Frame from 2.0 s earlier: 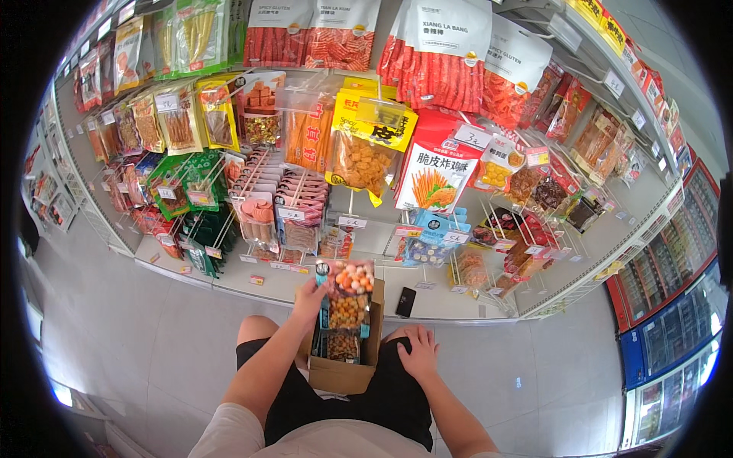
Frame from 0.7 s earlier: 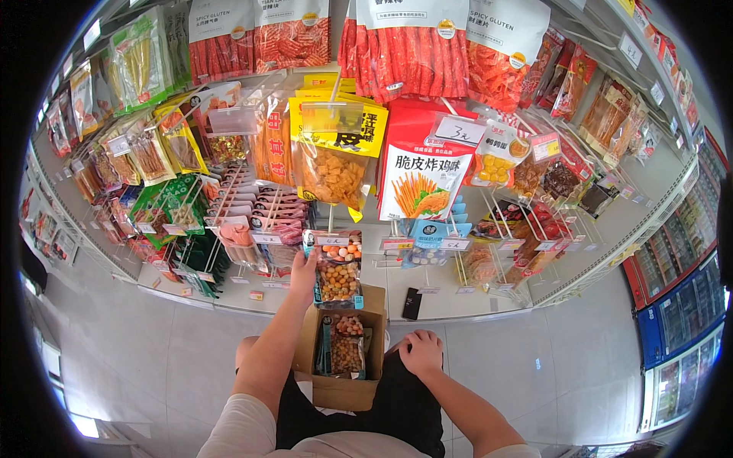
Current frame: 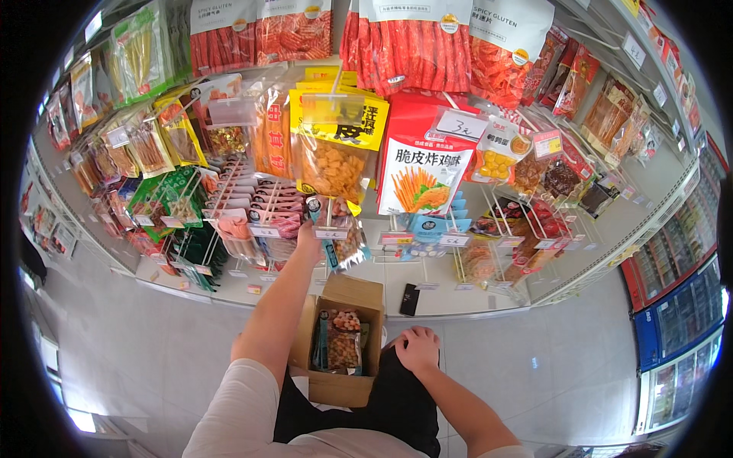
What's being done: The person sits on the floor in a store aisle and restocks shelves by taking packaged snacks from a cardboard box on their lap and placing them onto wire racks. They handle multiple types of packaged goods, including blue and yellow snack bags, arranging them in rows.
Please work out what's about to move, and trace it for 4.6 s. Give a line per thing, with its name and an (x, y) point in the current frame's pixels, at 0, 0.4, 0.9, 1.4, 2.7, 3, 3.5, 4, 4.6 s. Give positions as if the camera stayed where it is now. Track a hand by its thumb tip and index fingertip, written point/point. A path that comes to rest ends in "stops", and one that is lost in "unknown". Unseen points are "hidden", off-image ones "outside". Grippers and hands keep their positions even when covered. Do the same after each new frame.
blue-edged bag of round snacks: (341, 341) (341, 341) (349, 345) (351, 346) (349, 336) (354, 323) (336, 259) stops
left hand: (325, 220)/(329, 221) (347, 275)/(348, 280) (341, 336)/(325, 330) (344, 341)/(333, 333) (335, 331)/(339, 326) (338, 309)/(342, 314) (320, 248)/(323, 249) (321, 239)/(325, 242) (323, 236)/(324, 244)

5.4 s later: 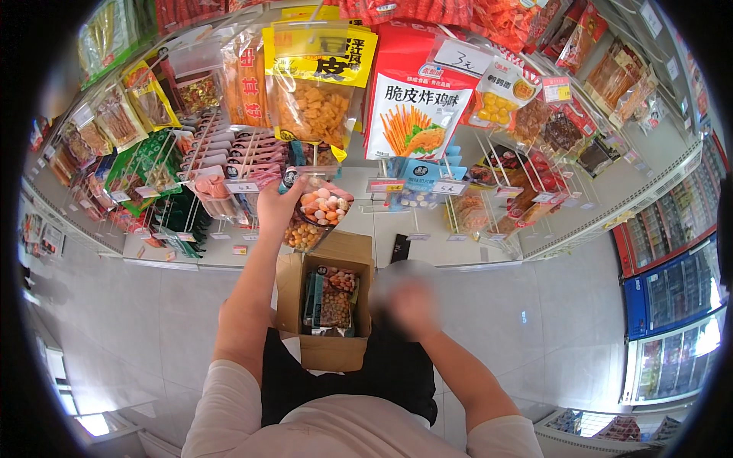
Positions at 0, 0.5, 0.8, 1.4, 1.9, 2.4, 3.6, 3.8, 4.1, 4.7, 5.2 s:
blue-edged bag of round snacks: (315, 212) (313, 209) (313, 208) (315, 194) (315, 170) (315, 170) (315, 170) (315, 170) (315, 170) (315, 170) hidden
blue-edged bag of round snacks: (334, 300) (334, 300) (334, 300) (334, 300) (334, 300) (338, 300) (341, 269) (331, 263) (315, 240) (313, 219) (312, 185)
left hand: (302, 179)/(294, 189) (296, 180)/(289, 187) (289, 177)/(290, 192) (290, 161)/(298, 176) (314, 196)/(316, 198) (328, 297)/(319, 289) (314, 267)/(321, 252) (305, 235)/(313, 235) (301, 205)/(307, 211) (298, 187)/(304, 196) (297, 155)/(305, 164)

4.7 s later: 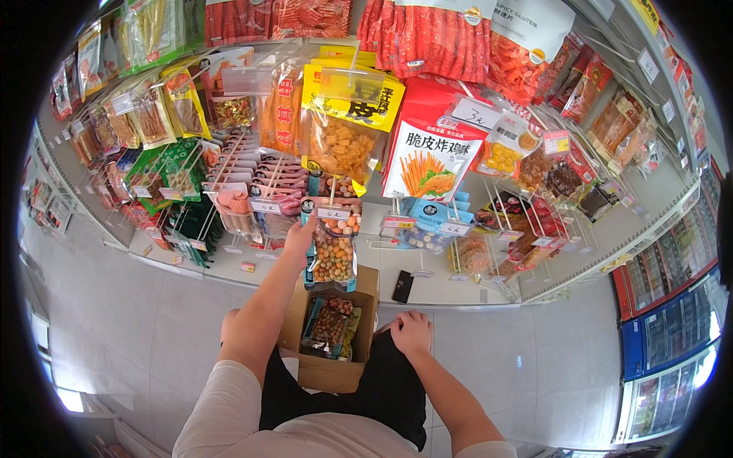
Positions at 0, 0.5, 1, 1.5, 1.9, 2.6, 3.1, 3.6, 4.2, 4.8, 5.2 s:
blue-edged bag of round snacks: (332, 243) (334, 213) (345, 196) (345, 196) (345, 196) (345, 196) (345, 196) (345, 196) (345, 196) hidden hidden
blue-edged bag of round snacks: (329, 324) (329, 324) (329, 324) (331, 328) (343, 326) (336, 289) (335, 258) (334, 244) (335, 243) (335, 223) (334, 210)
left hand: (314, 213)/(318, 223) (315, 184)/(321, 192) (334, 256)/(335, 258) (327, 322)/(314, 313) (334, 325)/(327, 316) (324, 276)/(324, 282) (320, 232)/(318, 240) (315, 215)/(317, 223) (313, 216)/(315, 223) (321, 207)/(322, 206) (320, 176)/(328, 188)

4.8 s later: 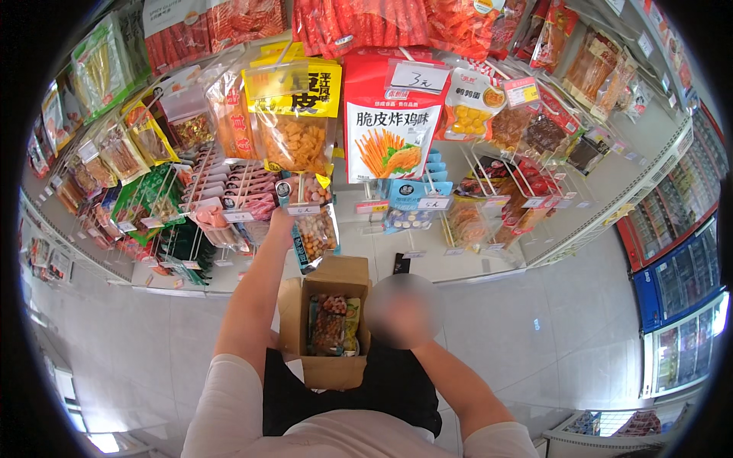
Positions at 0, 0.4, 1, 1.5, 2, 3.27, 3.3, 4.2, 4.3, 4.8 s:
blue-edged bag of round snacks: (310, 220) (308, 206) (313, 200) (313, 200) (313, 200) (313, 200) (313, 200) hidden hidden hidden
blue-edged bag of round snacks: (326, 324) (326, 324) (326, 324) (329, 325) (340, 323) (315, 263) (315, 260) (312, 215) (315, 208) (315, 202)
left hand: (301, 205)/(302, 204) (295, 174)/(305, 184) (325, 279)/(327, 278) (326, 327)/(310, 322) (332, 324)/(326, 317) (296, 233)/(300, 240) (296, 232)/(299, 237) (297, 179)/(306, 191) (299, 173)/(309, 183) (291, 186)/(296, 186)

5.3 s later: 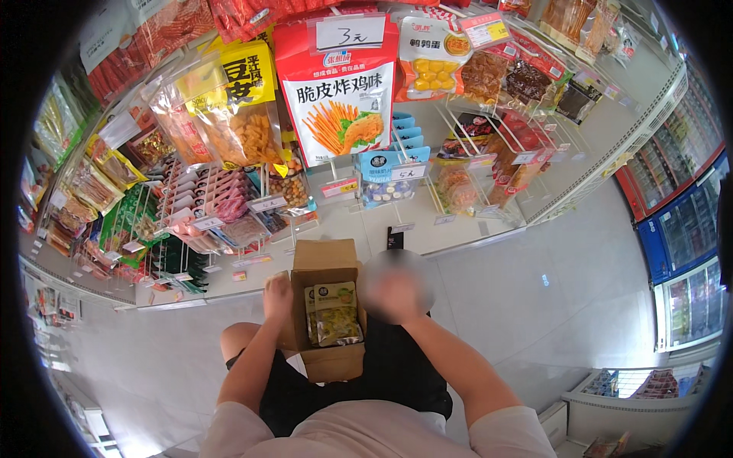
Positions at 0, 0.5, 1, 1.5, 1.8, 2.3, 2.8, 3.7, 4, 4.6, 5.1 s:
open cardboard box: (328, 310) (330, 313) (340, 311) (341, 304) (326, 304) (333, 292) (322, 285) (318, 291) stops
yellow-green candy bag: (337, 314) (338, 314) (344, 311) (347, 296) (330, 302) (328, 298) (324, 288) stops
left hand: (288, 285)/(279, 276) (301, 310)/(294, 293) (303, 305)/(301, 283) (309, 294)/(300, 272) (297, 304)/(288, 280) (304, 314)/(287, 288) (298, 306)/(284, 279) (298, 305)/(282, 289) (289, 300)/(272, 283) (241, 320)/(242, 313) (228, 314)/(223, 310)
right hand: (382, 286)/(384, 281) (379, 285)/(385, 283) (419, 297)/(422, 291) (380, 316)/(389, 298) (372, 316)/(383, 299) (370, 301)/(376, 300) (361, 289)/(365, 288) (354, 289)/(359, 279) stops

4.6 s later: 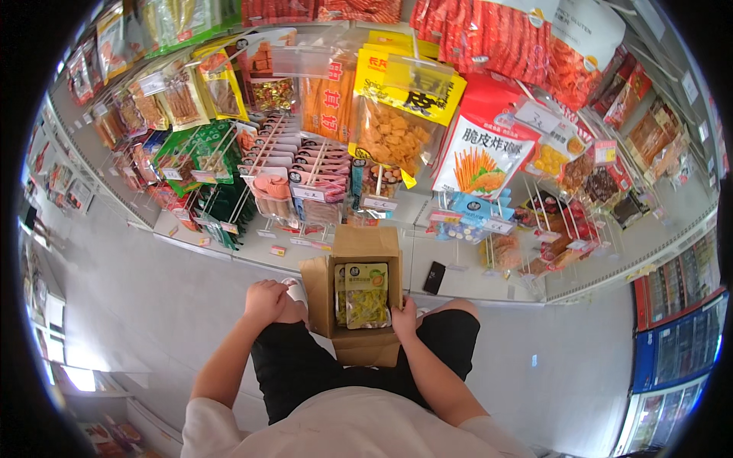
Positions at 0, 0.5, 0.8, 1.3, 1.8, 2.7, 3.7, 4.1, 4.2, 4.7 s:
yellow-green candy bag: (366, 295) (368, 295) (366, 296) (367, 295) (367, 297) (366, 294) (389, 295) (420, 258) (424, 250) (426, 244)
left hand: (285, 293)/(289, 287) (276, 284)/(272, 278) (281, 300)/(275, 294) (272, 286)/(268, 285) (343, 297)/(329, 277) (339, 304)/(336, 297) stops
right hand: (393, 305)/(400, 297) (393, 305)/(399, 297) (394, 304)/(400, 296) (396, 301)/(401, 295) (398, 302)/(402, 295) (370, 303)/(387, 301) (403, 316)/(405, 297) (432, 266)/(430, 259) (436, 260)/(433, 254) (440, 250)/(436, 245)

